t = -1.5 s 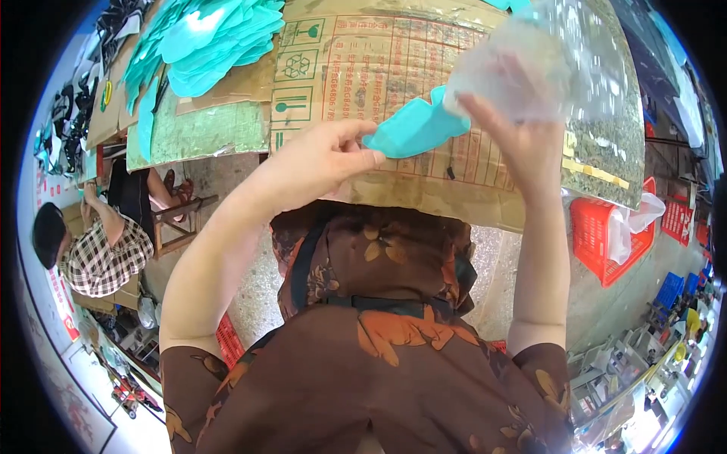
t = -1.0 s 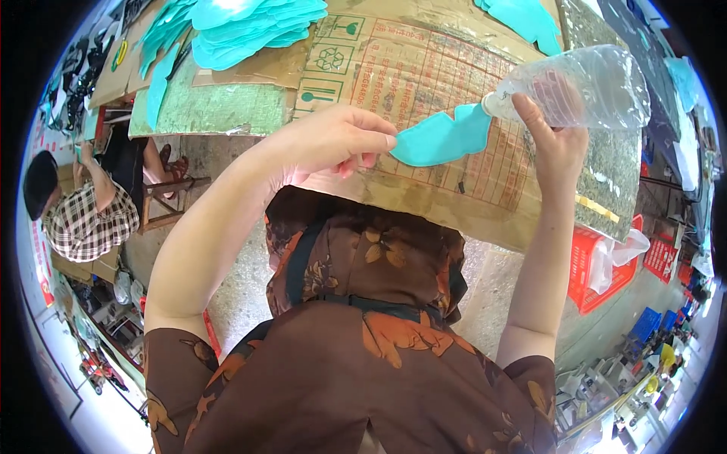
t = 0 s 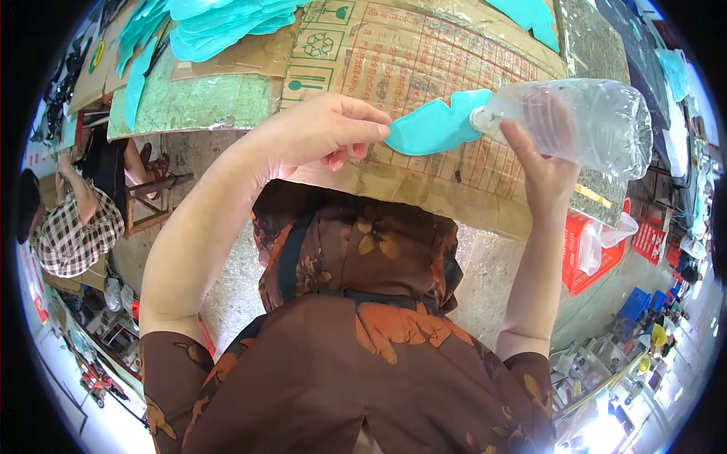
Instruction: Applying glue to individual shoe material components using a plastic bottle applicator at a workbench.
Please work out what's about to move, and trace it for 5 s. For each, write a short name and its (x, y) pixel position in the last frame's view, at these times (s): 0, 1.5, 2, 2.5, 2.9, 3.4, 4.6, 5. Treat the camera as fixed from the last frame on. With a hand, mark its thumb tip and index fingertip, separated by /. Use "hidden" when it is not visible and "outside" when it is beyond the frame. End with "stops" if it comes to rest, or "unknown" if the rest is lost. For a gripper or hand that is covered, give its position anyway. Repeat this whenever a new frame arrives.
clear plastic glue bottle: (568, 123) (560, 122) (607, 139) (567, 158) (604, 120) (617, 183) (605, 198) (599, 198)
teal notched shoe piece: (435, 126) (433, 128) (439, 125) (433, 126) (443, 123) outside outside hidden
left hand: (386, 134)/(388, 130) (384, 141)/(386, 132) (379, 133)/(381, 127) (390, 121)/(383, 126) (404, 118)/(395, 125) outside outside outside
right hand: (500, 129)/(530, 100) (483, 133)/(512, 102) (567, 120)/(583, 103) (515, 140)/(545, 117) (541, 93)/(571, 82) (606, 165)/(616, 155) (592, 185)/(601, 179) (584, 186)/(597, 175)

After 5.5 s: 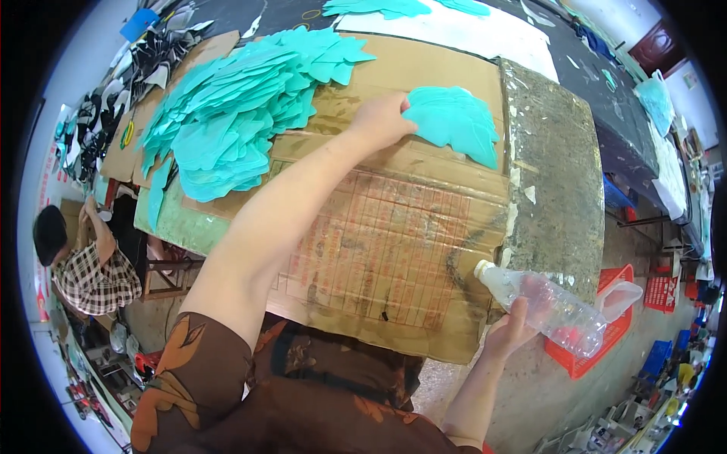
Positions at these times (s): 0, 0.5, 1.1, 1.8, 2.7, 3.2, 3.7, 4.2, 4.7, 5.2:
clear plastic glue bottle: (545, 308) (556, 298) (491, 265) (491, 257) (480, 308) (503, 277) (469, 272) (471, 262) (423, 274) (430, 286)
teal notched shoe piece: (449, 121) (399, 253) (398, 265) (405, 265) (396, 265) (399, 267) (393, 266) stops
left hand: (418, 125)/(407, 104) (368, 257)/(364, 253) (351, 303)/(356, 284) (349, 287)/(355, 279) (343, 300)/(353, 285) (343, 302)/(354, 285) (342, 303)/(352, 287) (336, 309)/(344, 295) (319, 312)/(319, 307) (300, 302)/(289, 297)
right hand: (520, 298)/(545, 280) (537, 290)/(558, 273) (434, 277)/(471, 242) (437, 264)/(470, 235) (427, 298)/(466, 272) (451, 278)/(486, 251) (411, 275)/(443, 245) (406, 271)/(438, 237) (375, 275)/(397, 240) (375, 294)/(396, 257)

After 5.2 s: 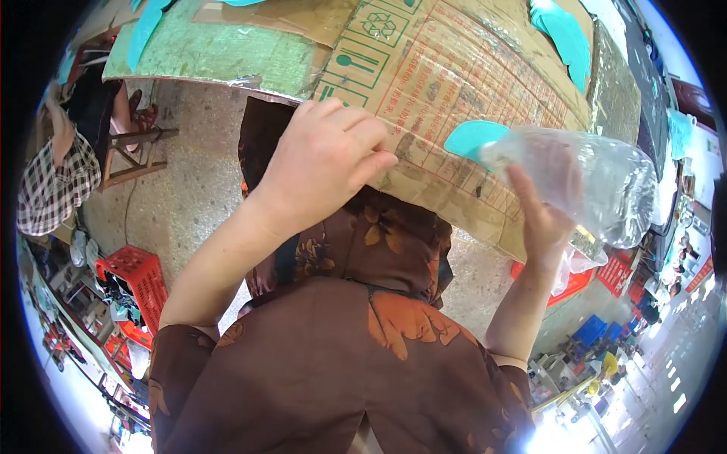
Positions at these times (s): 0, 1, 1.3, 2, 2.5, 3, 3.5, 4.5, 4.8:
clear plastic glue bottle: (574, 178) (579, 204) (568, 167) (565, 159) (607, 150) (578, 120) (597, 175) (605, 164) (599, 138)
teal notched shoe piece: (479, 142) (479, 142) (479, 142) (479, 142) (479, 142) (479, 142) (479, 142) (527, 161) (528, 162)
left hand: (385, 158)/(376, 149) (400, 166)/(386, 154) (405, 166)/(390, 157) (422, 165)/(424, 153) (437, 165)/(427, 147) (424, 150)/(423, 137) (420, 145)/(423, 135) (460, 127)/(449, 139) (465, 127)/(454, 136)
right hand: (500, 167)/(533, 134) (513, 178)/(555, 161) (493, 152)/(534, 126) (499, 155)/(536, 131) (555, 139)/(574, 128) (512, 125)/(543, 110) (546, 165)/(571, 149) (556, 158)/(571, 145) (541, 134)/(571, 122)

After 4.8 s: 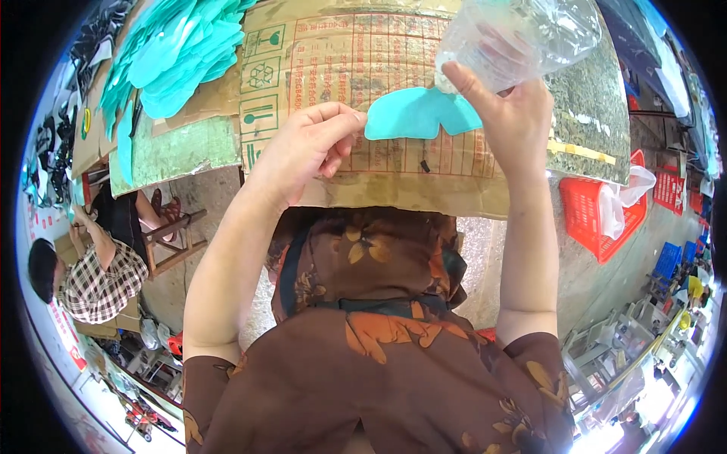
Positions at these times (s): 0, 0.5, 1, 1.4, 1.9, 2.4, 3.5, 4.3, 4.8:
clear plastic glue bottle: (520, 36) (548, 117) (548, 121) (589, 146) (625, 172) (543, 94) (549, 89) (537, 137) (545, 121)
teal notched shoe piece: (420, 113) (415, 113) (415, 113) (424, 110) (427, 100) (415, 129) stops
left hand: (364, 116)/(363, 129) (368, 118)/(359, 135) (371, 121)/(367, 135) (372, 116)/(369, 131) (341, 114)/(357, 103) (351, 163)/(375, 144) (361, 170)/(378, 147) (364, 175)/(377, 150) (366, 175)/(378, 147)
right hand: (451, 74)/(484, 41) (468, 130)/(510, 93) (465, 144)/(499, 99) (531, 134)/(563, 110) (605, 149)/(621, 136) (470, 111)/(502, 76) (474, 114)/(501, 68) (459, 142)/(484, 86) (469, 117)/(504, 75)

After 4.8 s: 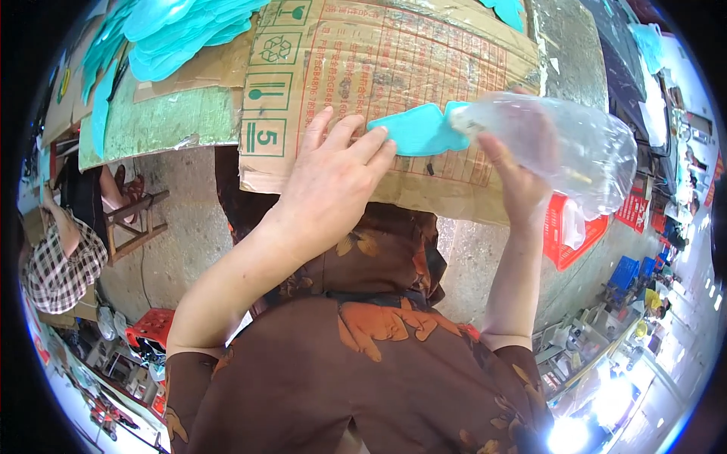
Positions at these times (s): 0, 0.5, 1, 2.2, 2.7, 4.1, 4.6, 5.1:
clear plastic glue bottle: (551, 145) (567, 96) (559, 126) (556, 148) (510, 141) (511, 133) (494, 166) (519, 164)
teal notched shoe piece: (421, 129) (429, 128) (428, 127) (421, 128) (405, 131) stops
left hand: (372, 170)/(388, 143) (368, 171)/(386, 144) (370, 173)/(387, 143) (360, 177)/(378, 145) (361, 193)/(370, 169) (332, 197)/(321, 188) (373, 252)/(378, 225) (376, 270)/(390, 227)
right hand: (485, 130)/(520, 97) (504, 100)/(532, 82) (505, 128)/(530, 102) (481, 148)/(516, 115) (436, 136)/(473, 99) (428, 128)/(465, 86) (422, 150)/(459, 106) (440, 166)/(479, 120)

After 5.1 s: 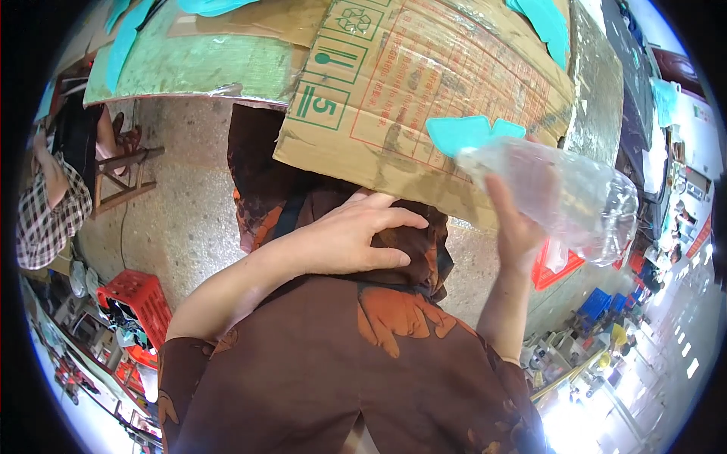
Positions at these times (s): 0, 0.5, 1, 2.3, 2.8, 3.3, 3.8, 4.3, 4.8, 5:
clear plastic glue bottle: (554, 191) (570, 169) (554, 161) (524, 181) (547, 188) (562, 157) (550, 104) (568, 167) (596, 127) (583, 125)
left hand: (403, 262)/(421, 223) (408, 264)/(424, 225) (404, 258)/(418, 220) (387, 174)/(396, 160) (418, 162)/(413, 139) (433, 173)/(411, 138) (445, 171)/(419, 137) (448, 177)/(420, 136) (444, 180)/(419, 139) (441, 176)/(417, 137)
right hand: (486, 176)/(528, 145) (503, 152)/(541, 130) (490, 147)/(531, 124) (465, 164)/(482, 105) (491, 175)/(532, 137) (497, 152)/(522, 126) (479, 125)/(511, 99) (521, 155)/(550, 135) (538, 127)/(559, 111) (521, 127)/(551, 105)

